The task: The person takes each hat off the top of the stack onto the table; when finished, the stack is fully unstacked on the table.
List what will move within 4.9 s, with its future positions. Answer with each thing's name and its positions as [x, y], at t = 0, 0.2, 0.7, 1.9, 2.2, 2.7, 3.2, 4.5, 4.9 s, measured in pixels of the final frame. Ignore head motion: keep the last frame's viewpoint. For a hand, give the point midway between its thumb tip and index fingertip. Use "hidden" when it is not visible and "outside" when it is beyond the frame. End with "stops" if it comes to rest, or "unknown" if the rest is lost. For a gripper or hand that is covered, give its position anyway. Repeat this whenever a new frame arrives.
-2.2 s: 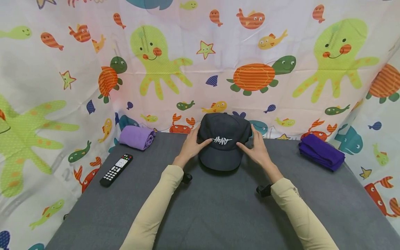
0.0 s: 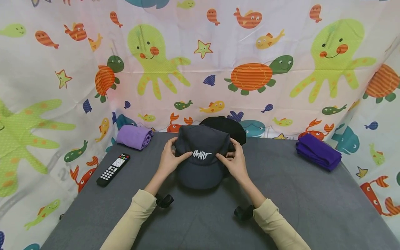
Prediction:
dark gray cap with white HEART lettering: [201, 156] [197, 159] [184, 167] [167, 172] [166, 172] [167, 172] [166, 171] [169, 152] [169, 149]
left hand: [186, 145] [182, 148] [170, 155] [153, 162] [152, 165] [156, 180] [157, 186] [159, 168] [159, 164]
right hand: [224, 146] [220, 149] [208, 155] [190, 161] [188, 167] [185, 182] [184, 183] [183, 168] [182, 163]

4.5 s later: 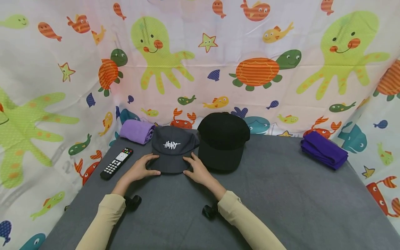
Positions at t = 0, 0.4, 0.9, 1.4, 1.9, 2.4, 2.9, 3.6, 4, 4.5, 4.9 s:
left hand: [162, 164] [162, 159] [163, 156] [166, 155] [173, 152] [187, 149] [198, 147] [207, 144] [210, 142] stops
right hand: [185, 164] [185, 159] [185, 156] [185, 157] [188, 158] [199, 153] [223, 145] [242, 143] stops

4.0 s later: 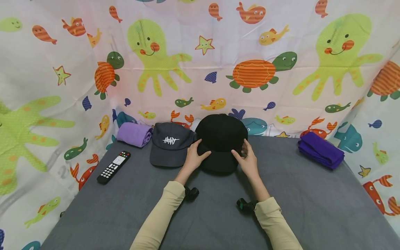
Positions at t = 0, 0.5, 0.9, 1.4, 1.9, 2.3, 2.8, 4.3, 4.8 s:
plain black cap: [221, 142] [221, 142] [222, 143] [228, 145] [239, 149] [248, 153] [260, 159] [280, 174] [279, 172]
left hand: [208, 144] [207, 144] [206, 141] [211, 143] [220, 148] [228, 153] [238, 159] [267, 182] [269, 186]
right hand: [240, 144] [238, 145] [241, 143] [248, 143] [260, 147] [268, 152] [279, 158] [301, 180] [298, 188]

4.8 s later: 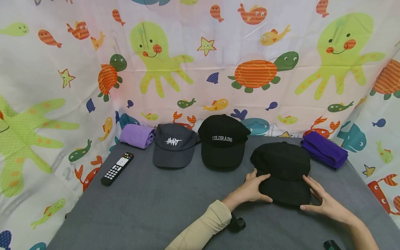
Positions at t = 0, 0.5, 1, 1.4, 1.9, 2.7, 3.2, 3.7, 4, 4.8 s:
plain black cap: [283, 172] [283, 170] [280, 165] [279, 160] [279, 156] [275, 148] [275, 148] [280, 147] stops
left hand: [272, 186] [271, 184] [269, 178] [267, 172] [265, 167] [262, 162] [264, 164] [262, 163] [254, 161] [227, 154]
right hand: [302, 187] [300, 186] [297, 181] [296, 176] [295, 172] [293, 166] [289, 163] [273, 159] [263, 157] [244, 154]

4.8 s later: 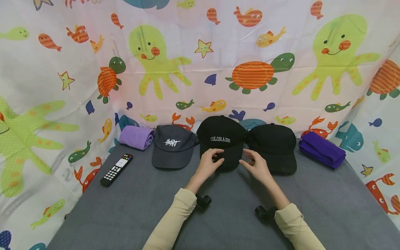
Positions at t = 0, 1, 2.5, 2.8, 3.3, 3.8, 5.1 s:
black cap with COLORADO lettering: [221, 142] [221, 142] [226, 147] [229, 148] [238, 151] [248, 154] [282, 174]
left hand: [225, 154] [208, 150] [208, 146] [211, 146] [218, 148] [225, 151] [253, 170]
right hand: [242, 155] [239, 151] [247, 149] [251, 149] [261, 151] [271, 155] [309, 174]

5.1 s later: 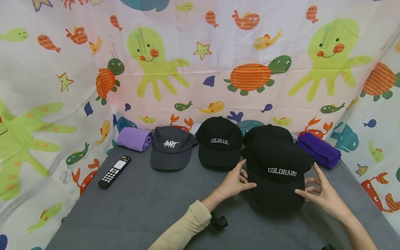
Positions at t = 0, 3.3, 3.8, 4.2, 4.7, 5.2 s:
black cap with COLORADO lettering: [280, 174] [339, 203] stops
left hand: [252, 171] [310, 205] [314, 207] [312, 206] [303, 199] [287, 188]

